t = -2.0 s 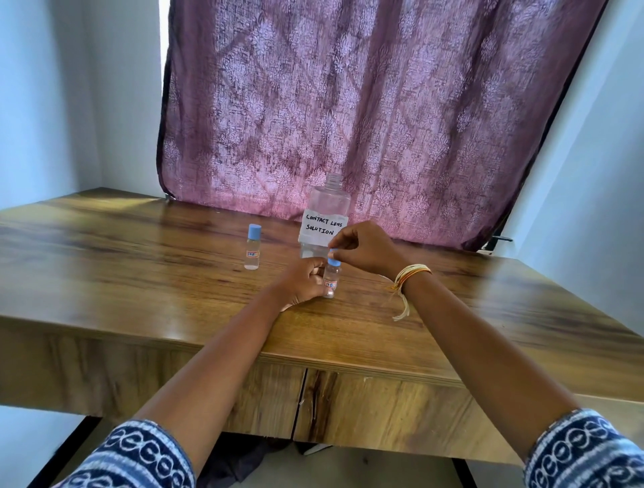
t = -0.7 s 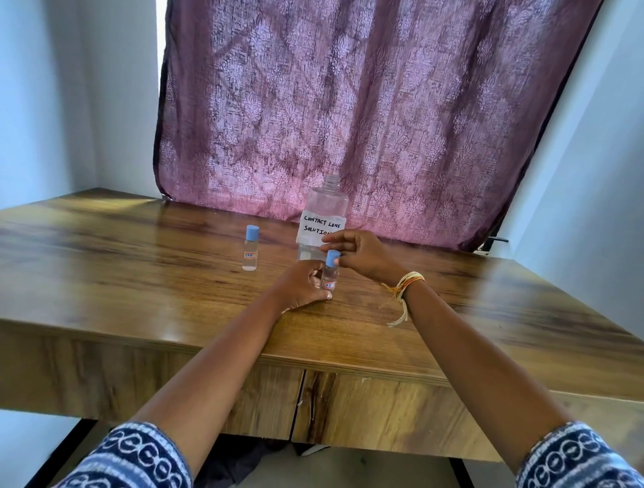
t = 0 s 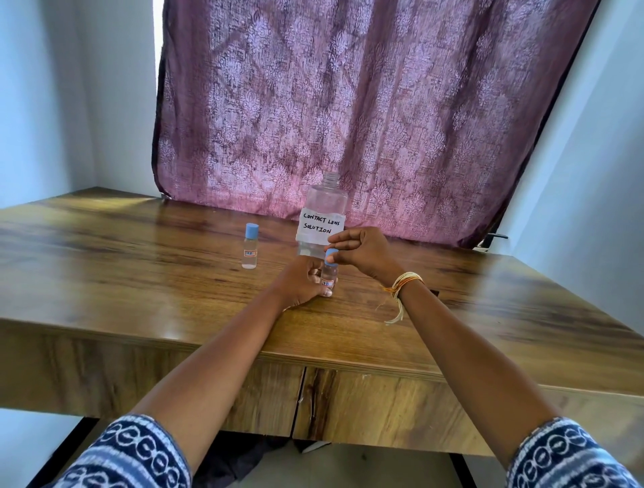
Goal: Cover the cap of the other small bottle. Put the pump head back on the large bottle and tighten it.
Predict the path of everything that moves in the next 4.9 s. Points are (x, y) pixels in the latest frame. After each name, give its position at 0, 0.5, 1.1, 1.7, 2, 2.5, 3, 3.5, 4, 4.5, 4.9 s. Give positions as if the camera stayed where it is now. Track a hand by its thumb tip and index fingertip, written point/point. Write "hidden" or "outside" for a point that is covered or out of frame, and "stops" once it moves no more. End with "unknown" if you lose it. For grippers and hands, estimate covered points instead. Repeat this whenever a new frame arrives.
small clear bottle: (328, 280) (330, 277) (303, 272) (272, 257) stops
small blue bottle cap: (331, 255) (335, 256) (305, 250) (274, 236) stops
black pump head with tube: hidden (420, 290) (420, 290) (420, 290) (420, 290) (410, 284) (413, 255) (414, 227) (443, 113) (400, 92) (347, 128)
left hand: (329, 296)/(331, 277) (335, 294)/(333, 276) (248, 275)/(255, 265) (254, 261)/(262, 256) (319, 262)/(320, 255) (314, 260)/(317, 254) (323, 259)/(327, 255) (310, 242)/(316, 236) (317, 193)/(316, 169) (338, 193)/(329, 178) (339, 192)/(322, 177)
right hand: (329, 263)/(332, 245) (332, 286)/(337, 262) (293, 285)/(303, 274) (281, 279)/(290, 266) (387, 284)/(388, 279) (405, 278)/(407, 272) (405, 256)/(402, 252) (412, 222)/(419, 208) (433, 121)/(447, 92) (399, 98)/(400, 69) (344, 143)/(349, 89)

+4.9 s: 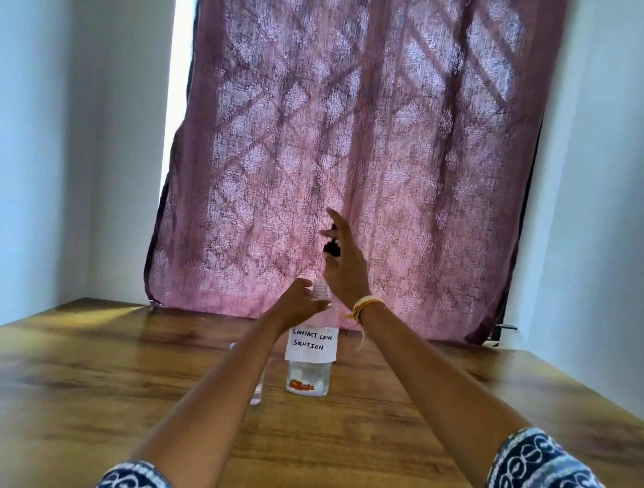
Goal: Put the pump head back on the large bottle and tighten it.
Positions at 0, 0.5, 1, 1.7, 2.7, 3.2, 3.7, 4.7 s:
black pump head with tube: (333, 244) (322, 276) (322, 275) (331, 280) (331, 284) (332, 281) (334, 283) (331, 289)
large clear bottle labeled contact lens solution: (313, 340) (312, 341) (312, 343) (321, 356) (324, 360) stops
left hand: (330, 303)/(312, 286) (332, 301)/(313, 286) (331, 303)/(317, 291) (338, 313)/(335, 305) (336, 322)/(329, 317) stops
right hand: (332, 256)/(333, 210) (336, 287)/(327, 253) (322, 284)/(318, 277) (321, 293)/(326, 286) (323, 306)/(330, 292) (321, 298)/(324, 284) (323, 301)/(324, 289) (330, 299)/(319, 286)

